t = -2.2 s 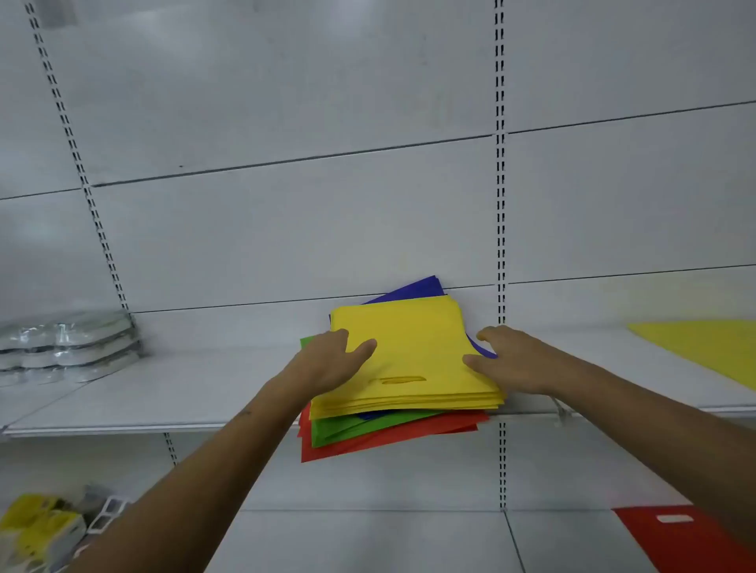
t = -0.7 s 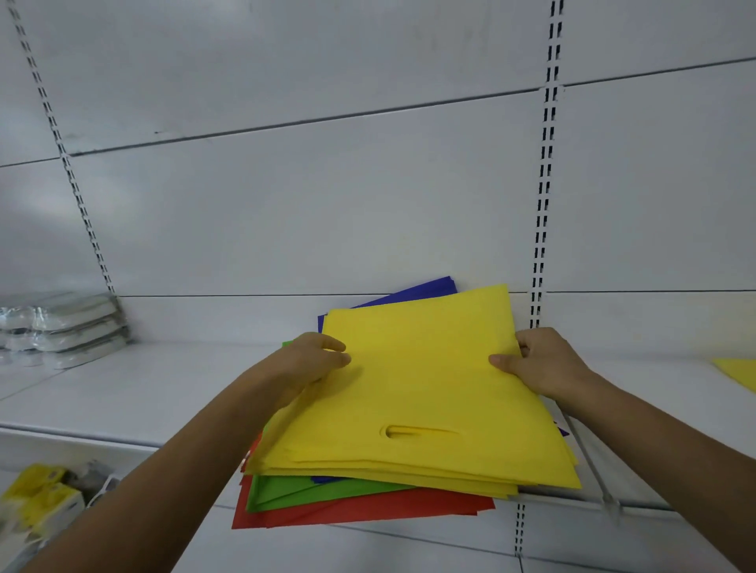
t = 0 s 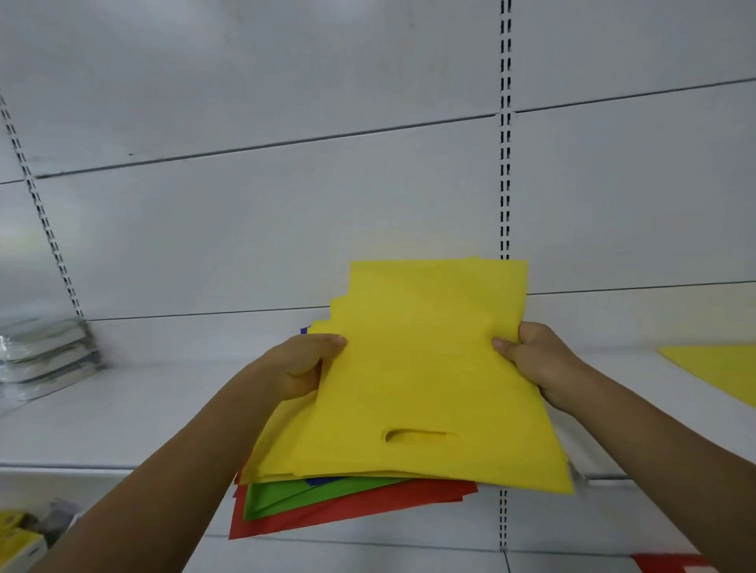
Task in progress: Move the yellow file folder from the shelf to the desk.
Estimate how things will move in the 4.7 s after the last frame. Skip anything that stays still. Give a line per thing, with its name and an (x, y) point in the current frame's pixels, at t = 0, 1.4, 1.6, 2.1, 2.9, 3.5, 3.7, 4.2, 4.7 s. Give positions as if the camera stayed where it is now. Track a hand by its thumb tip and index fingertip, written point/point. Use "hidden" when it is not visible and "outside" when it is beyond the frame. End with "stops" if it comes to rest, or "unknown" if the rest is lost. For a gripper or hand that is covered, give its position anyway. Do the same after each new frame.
bunch of yellow die-cut bags: (423, 372) (424, 365) (449, 372) outside outside outside outside outside outside
left hand: (346, 345)/(350, 346) (354, 348)/(359, 348) (386, 361)/(387, 339) (682, 392)/(654, 352) outside outside outside/(750, 346) outside/(699, 347) (719, 361)/(696, 363)
right hand: (488, 336)/(485, 331) (493, 366)/(492, 351) (538, 369)/(528, 352) outside outside outside outside outside outside

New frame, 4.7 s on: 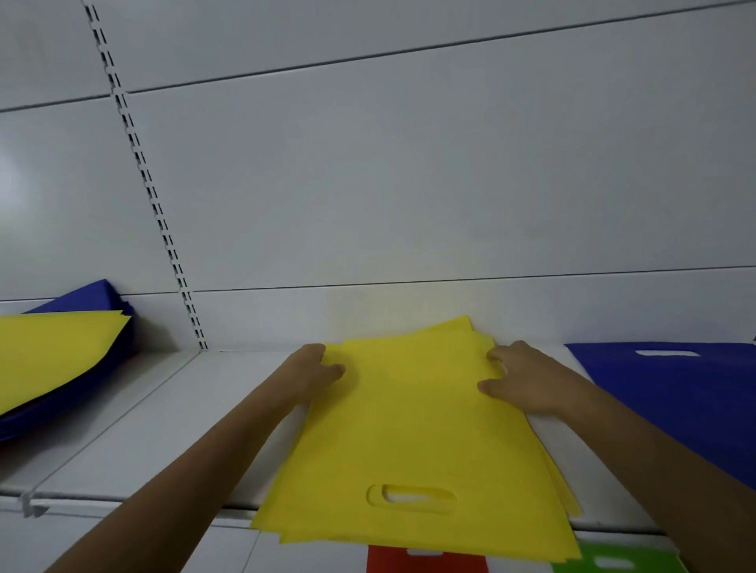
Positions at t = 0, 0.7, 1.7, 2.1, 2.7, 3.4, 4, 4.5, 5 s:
bunch of yellow die-cut bags: (413, 435) outside stops
bunch of yellow die-cut bags: (47, 352) (47, 352) (35, 385) (73, 380) (66, 389) (108, 393) (350, 405) (425, 400) (421, 409)
left hand: (341, 365)/(332, 366) (231, 363)/(233, 347) outside outside outside outside/(7, 343) (268, 361)/(271, 362) (326, 377)/(325, 363) (344, 401)/(324, 361)
right hand: (473, 382)/(485, 360) (335, 383)/(336, 357) (3, 378)/(34, 395) (61, 392)/(83, 385) (47, 383)/(82, 383) (85, 376)/(91, 360) (419, 388)/(414, 406) (492, 378)/(496, 374) (486, 411)/(505, 380)

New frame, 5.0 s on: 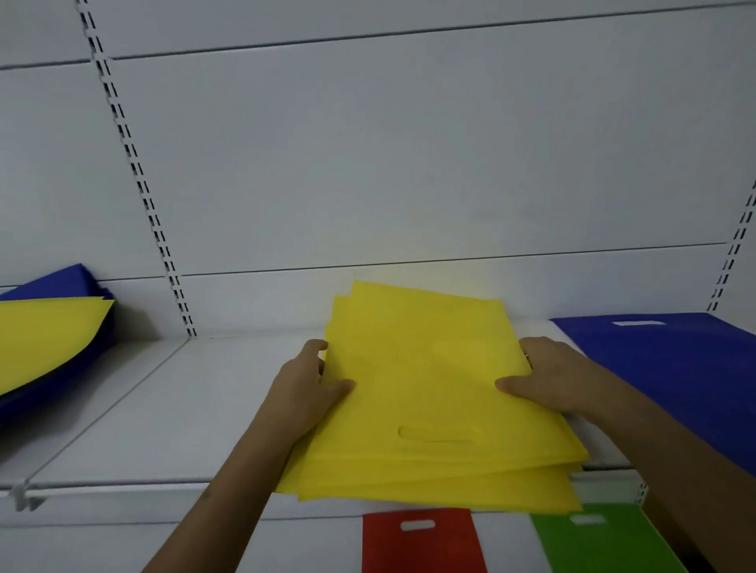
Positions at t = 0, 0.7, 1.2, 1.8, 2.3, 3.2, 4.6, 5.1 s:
bunch of yellow die-cut bags: (428, 380) (405, 380) stops
bunch of yellow die-cut bags: (45, 337) (45, 337) (45, 337) (54, 376) (93, 385) (76, 366) (57, 457) (419, 500)
left hand: (353, 376)/(329, 339) (314, 356)/(313, 343) outside outside outside outside outside (274, 472)/(296, 412)
right hand: (491, 377)/(504, 350) (445, 360)/(444, 331) (94, 415)/(82, 385) outside/(15, 392) (25, 371)/(38, 383) outside/(14, 363) (3, 531)/outside outside/(523, 567)

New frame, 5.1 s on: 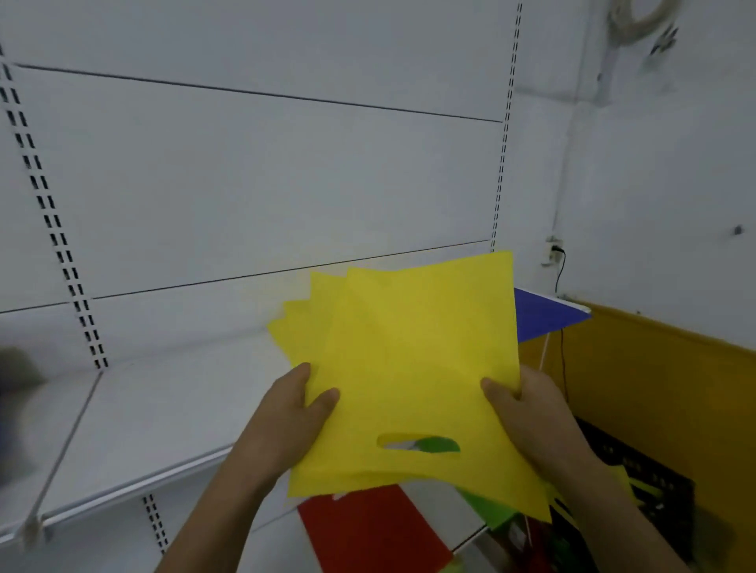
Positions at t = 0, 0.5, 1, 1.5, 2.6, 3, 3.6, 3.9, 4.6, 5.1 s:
bunch of yellow die-cut bags: (413, 378) (382, 329) (378, 344) (390, 338) stops
left hand: (339, 382)/(319, 360) (333, 343)/(303, 315) (332, 357)/(332, 339) (292, 352)/(299, 343) outside outside outside outside outside outside
right hand: (484, 376)/(475, 370) (410, 302)/(414, 295) (404, 325)/(394, 305) (378, 332)/(370, 326) outside outside outside outside outside outside

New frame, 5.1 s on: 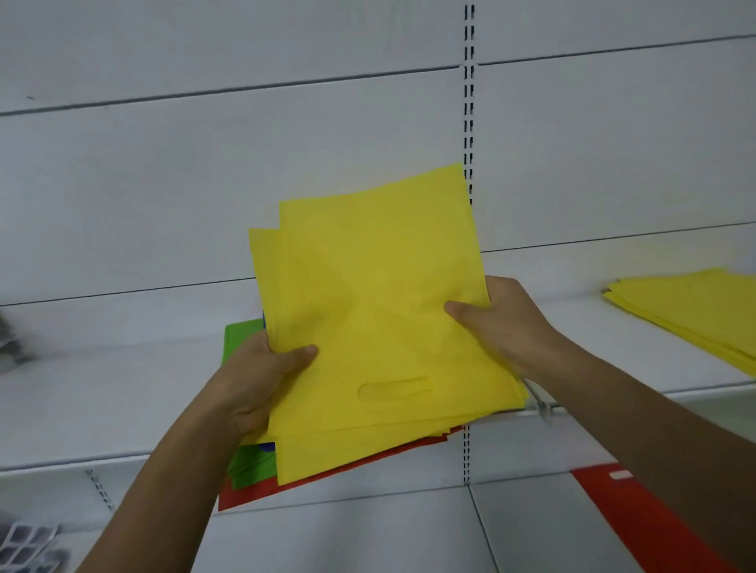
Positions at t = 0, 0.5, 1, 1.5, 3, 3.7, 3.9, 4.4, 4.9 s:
bunch of yellow die-cut bags: (380, 325) (538, 332) outside outside (745, 342) (682, 300) stops
left hand: (318, 345)/(321, 333) (471, 318)/(476, 326) outside outside (720, 327)/(688, 316) (693, 316)/(710, 305) (590, 353)/(608, 342) (368, 330)/(388, 320) (322, 343)/(303, 339)
right hand: (444, 297)/(442, 284) (620, 317)/(617, 306) outside outside outside (753, 333)/(712, 317) (634, 360)/(596, 337) (410, 322)/(396, 312) (399, 340)/(399, 328)

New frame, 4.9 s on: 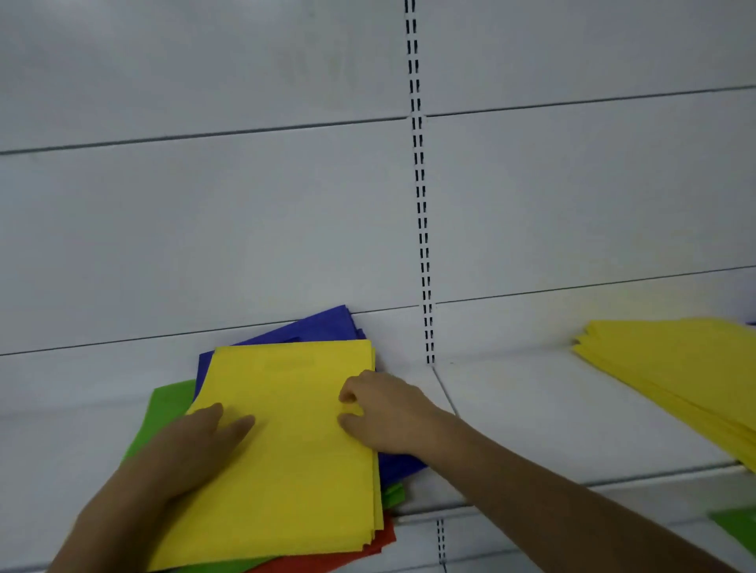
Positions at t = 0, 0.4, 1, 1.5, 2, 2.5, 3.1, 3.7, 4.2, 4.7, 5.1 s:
bunch of yellow die-cut bags: (283, 447) (264, 453) (269, 450) (267, 438) (252, 408) (215, 420) (384, 378) outside outside outside outside
left hand: (249, 416)/(233, 409) (240, 415)/(232, 407) (243, 424)/(235, 420) (204, 392)/(213, 389) (198, 377)/(199, 371) (161, 380)/(178, 371) (297, 392)/(305, 376) outside outside/(723, 368) (740, 373)/(751, 367) (726, 384)/(691, 353)
right hand: (337, 412)/(343, 395) (346, 408)/(370, 413) (374, 392)/(356, 389) (348, 371)/(361, 353) (323, 361)/(326, 345) (306, 398)/(301, 381) (505, 420)/(494, 394) outside outside outside outside

